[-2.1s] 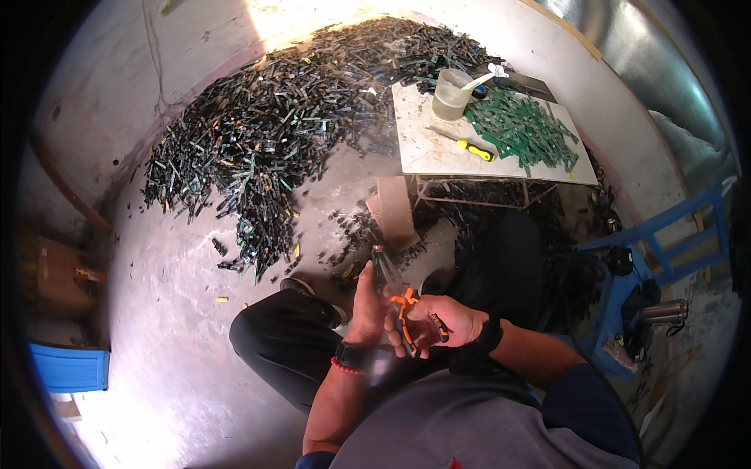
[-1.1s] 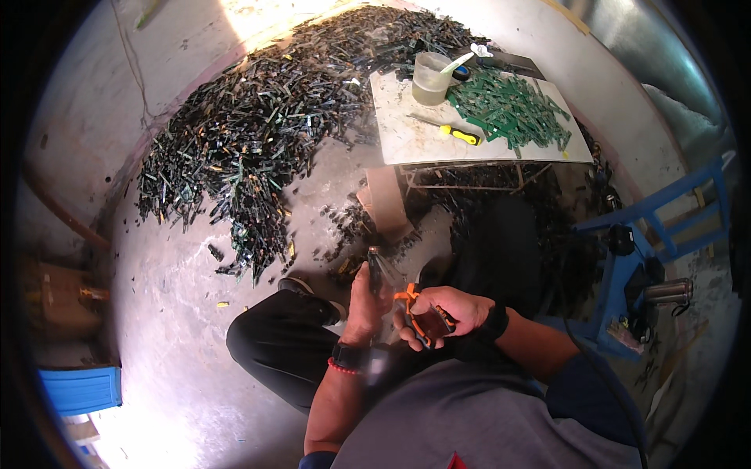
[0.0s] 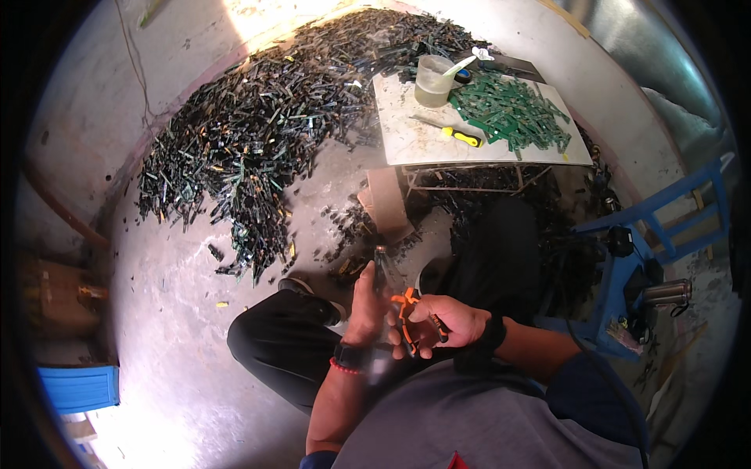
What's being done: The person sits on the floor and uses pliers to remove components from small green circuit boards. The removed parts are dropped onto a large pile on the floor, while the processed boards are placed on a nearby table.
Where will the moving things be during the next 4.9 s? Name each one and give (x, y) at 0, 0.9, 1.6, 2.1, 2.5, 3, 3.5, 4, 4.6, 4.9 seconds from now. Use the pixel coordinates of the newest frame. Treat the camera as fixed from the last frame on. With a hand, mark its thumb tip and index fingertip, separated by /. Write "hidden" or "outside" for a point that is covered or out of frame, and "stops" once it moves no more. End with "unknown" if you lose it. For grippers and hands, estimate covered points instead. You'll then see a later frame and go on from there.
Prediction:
orange and black needle-nose pliers: (405, 299) (405, 308) (423, 267) (416, 261) (413, 262) (421, 261) (423, 271) (413, 273) (418, 247) (410, 248)
narrow dark circuit board strip: (380, 269) (371, 267) (375, 267) (373, 258) (373, 260) (377, 268) (374, 265) (370, 260) stops
left hand: (367, 264)/(392, 285) (359, 265)/(382, 277) (363, 261)/(378, 291) (365, 264)/(379, 285) (368, 264)/(384, 291) (364, 266)/(381, 292) (361, 260)/(375, 293) (360, 256)/(373, 288) (359, 259)/(377, 285) (359, 261)/(378, 282)
right hand: (413, 316)/(394, 323) (414, 327)/(406, 334) (441, 279)/(446, 267) (436, 271)/(442, 260) (439, 273)/(440, 262) (441, 270)/(447, 267) (433, 289)/(440, 292) (421, 292)/(421, 299) (437, 256)/(438, 243) (429, 253)/(430, 242)

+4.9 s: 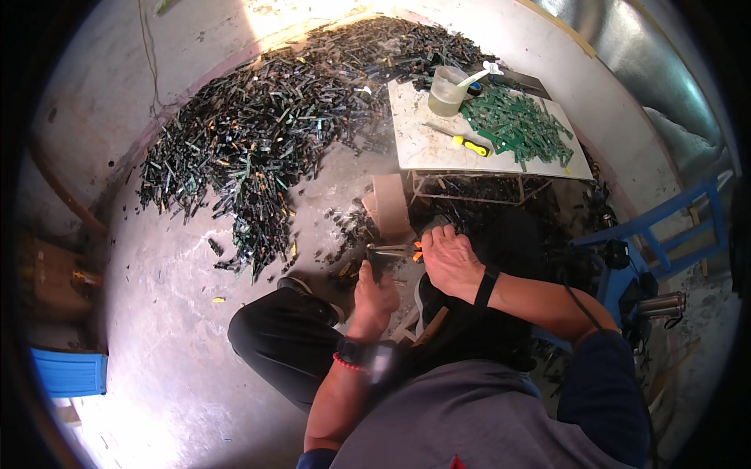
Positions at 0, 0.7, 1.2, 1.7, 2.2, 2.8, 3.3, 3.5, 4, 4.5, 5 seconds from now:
orange and black needle-nose pliers: (417, 251) (418, 252) (411, 254) (394, 265) (399, 258) (411, 275) (397, 289) (397, 286) (397, 284) (405, 285) (414, 278)
right hand: (435, 256)/(436, 246) (438, 257)/(438, 248) (430, 256)/(431, 246) (409, 275)/(413, 267) (401, 277)/(405, 283) (415, 289)/(406, 303) (409, 307)/(389, 314) (406, 303)/(388, 313) (404, 294)/(387, 308) (409, 300)/(405, 307) (422, 298)/(420, 305)

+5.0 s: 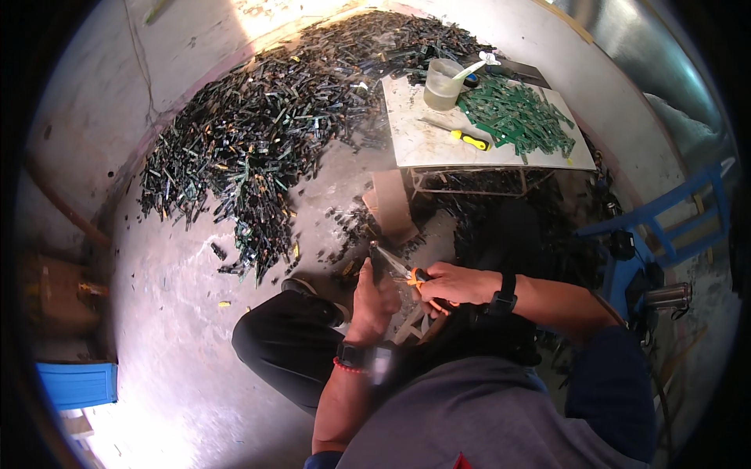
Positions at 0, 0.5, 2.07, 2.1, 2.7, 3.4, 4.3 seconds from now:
orange and black needle-nose pliers: (414, 278) (405, 286) (412, 281) (412, 282) (403, 291) (404, 284) (407, 277)
right hand: (424, 298)/(422, 305) (411, 301)/(400, 313) (424, 296)/(409, 304) (425, 296)/(409, 305) (414, 306)/(382, 297) (409, 296)/(396, 301) (418, 294)/(409, 302)

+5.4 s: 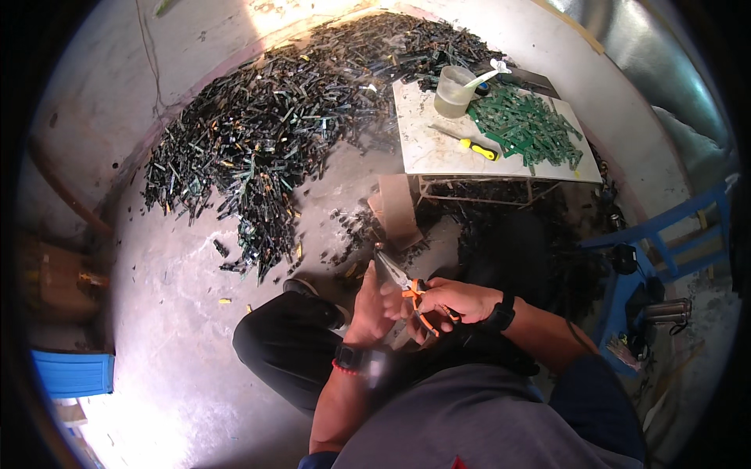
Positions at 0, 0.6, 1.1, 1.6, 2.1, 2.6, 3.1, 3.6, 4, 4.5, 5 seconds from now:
orange and black needle-nose pliers: (413, 291) (405, 296) (406, 297) (409, 294) (414, 298) (406, 294) (409, 299) (405, 296) (430, 274) (443, 170) (437, 155)
left hand: (368, 262)/(384, 293) (366, 263)/(403, 289) (365, 265)/(385, 294) (372, 260)/(387, 291) (369, 266)/(383, 295) (366, 266)/(387, 292) (367, 265)/(379, 296) (365, 264)/(403, 290) (362, 266)/(374, 296) stops
right hand: (423, 307)/(409, 319) (411, 311)/(389, 315) (412, 313)/(395, 321) (411, 308)/(396, 314) (420, 312)/(409, 326) (411, 310)/(395, 316) (415, 313)/(399, 323) (402, 311)/(393, 313) (430, 292)/(422, 296) (444, 190)/(457, 170) (436, 170)/(449, 149)

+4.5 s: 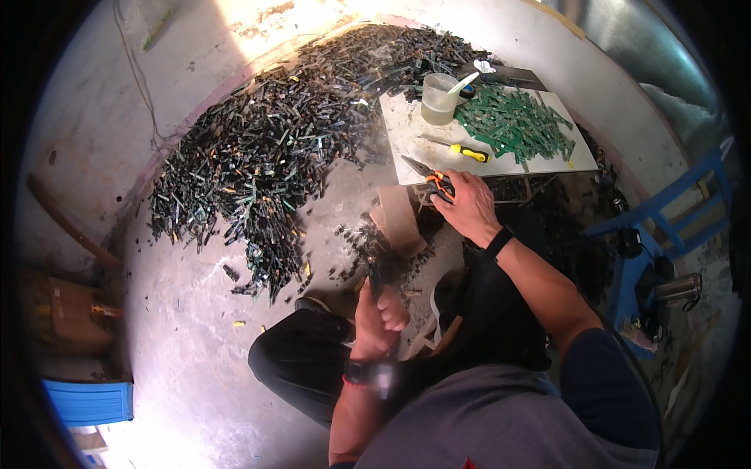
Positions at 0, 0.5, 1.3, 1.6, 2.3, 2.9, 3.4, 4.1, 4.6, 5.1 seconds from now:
orange and black needle-nose pliers: (434, 178) (427, 164) stops
yellow and black screwdriver: (456, 149) (456, 149) (462, 144) (436, 256) (421, 277) (435, 185) (441, 133) (445, 115) (444, 123) (425, 129)
narrow dark circuit board strip: (374, 278) (372, 277) (375, 275) (380, 274) (390, 272) (409, 213) (420, 185) stops
left hand: (367, 278)/(380, 306) (365, 277)/(378, 304) (366, 277)/(379, 299) (369, 275)/(384, 301) (379, 273)/(396, 299) (398, 210)/(411, 236) (412, 186)/(423, 203) (407, 185)/(416, 206) (406, 184)/(419, 204) (405, 189)/(414, 209)
right hand: (438, 197)/(449, 176) (429, 179)/(439, 157) (476, 162)/(480, 156) (465, 258)/(458, 247) (440, 288)/(436, 277) (435, 193)/(423, 183) (424, 121)/(420, 135) (426, 107)/(427, 122) (425, 115)/(421, 126) (412, 103)/(410, 112)

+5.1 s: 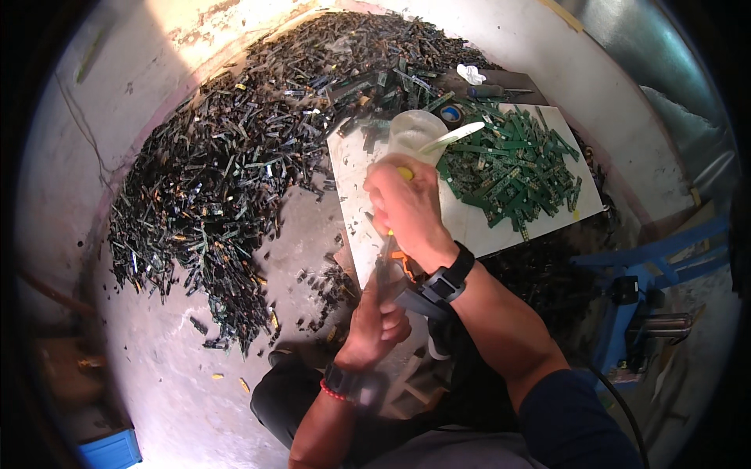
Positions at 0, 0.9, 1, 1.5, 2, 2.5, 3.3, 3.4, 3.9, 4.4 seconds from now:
orange and black needle-nose pliers: (401, 254) (401, 254) (401, 254) (401, 254) (401, 254) (407, 253) (420, 280) (423, 301) (409, 320) (408, 319)
yellow and black screwdriver: (394, 217) (393, 195) (389, 190) (402, 230) (452, 205) (427, 215) stops
right hand: (373, 172)/(370, 189) (363, 185)/(365, 206) (360, 181)/(363, 204) (393, 171)/(389, 187) (479, 198)/(473, 199) (426, 266)/(432, 243) (439, 311)/(409, 302) (435, 333)/(414, 321) (428, 346)/(398, 341) (426, 342)/(398, 339)

